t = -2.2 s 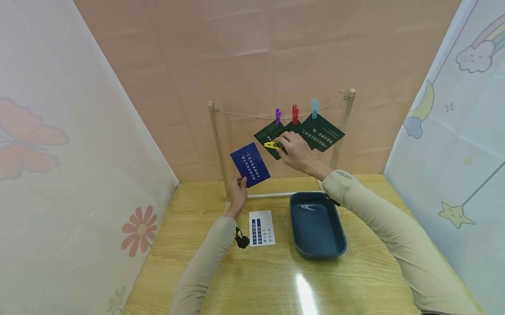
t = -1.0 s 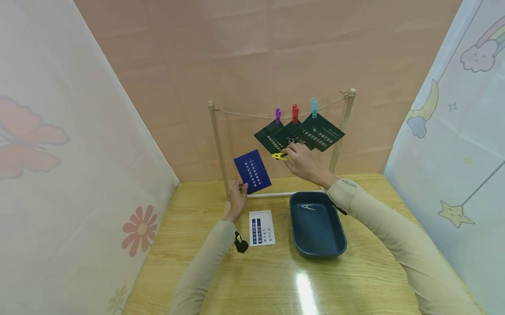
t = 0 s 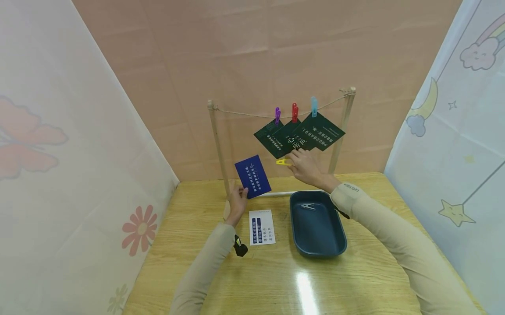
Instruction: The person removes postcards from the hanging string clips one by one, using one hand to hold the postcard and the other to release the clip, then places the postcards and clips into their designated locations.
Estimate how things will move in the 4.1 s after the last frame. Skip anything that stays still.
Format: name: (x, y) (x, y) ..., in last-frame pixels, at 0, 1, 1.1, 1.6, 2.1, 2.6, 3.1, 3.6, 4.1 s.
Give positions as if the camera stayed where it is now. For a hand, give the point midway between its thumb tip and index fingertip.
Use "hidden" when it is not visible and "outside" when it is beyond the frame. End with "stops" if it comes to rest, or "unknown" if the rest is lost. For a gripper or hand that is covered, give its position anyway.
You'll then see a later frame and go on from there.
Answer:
dark blue postcard: (253, 177) (256, 185) (256, 186) (257, 190) (258, 195) (260, 201) (261, 206) (261, 211) (261, 216)
yellow clothespin: (284, 162) (289, 173) (289, 174) (292, 177) (293, 181) (294, 185) (297, 189) (297, 195) (299, 202)
left hand: (250, 190) (251, 198) (251, 198) (252, 202) (253, 207) (254, 212) (255, 217) (255, 222) (255, 228)
right hand: (291, 163) (296, 173) (297, 174) (299, 178) (299, 182) (302, 186) (304, 191) (304, 196) (307, 203)

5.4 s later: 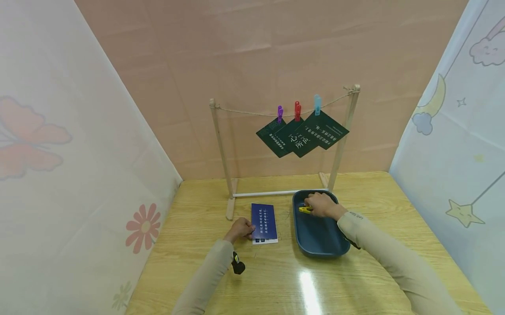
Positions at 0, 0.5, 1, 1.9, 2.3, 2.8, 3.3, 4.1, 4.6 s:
left hand: (257, 234) (257, 234) (257, 233) (254, 233) (254, 233) (255, 234) (254, 232) (257, 224) (260, 220)

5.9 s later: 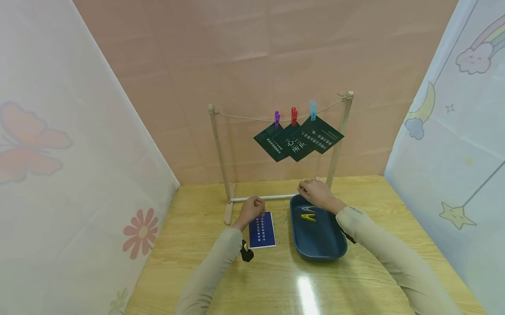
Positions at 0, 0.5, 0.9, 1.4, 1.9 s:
left hand: (269, 207) (272, 200) (274, 195) (277, 190) (278, 191)
right hand: (304, 192) (303, 187) (300, 183) (297, 173) (296, 161)

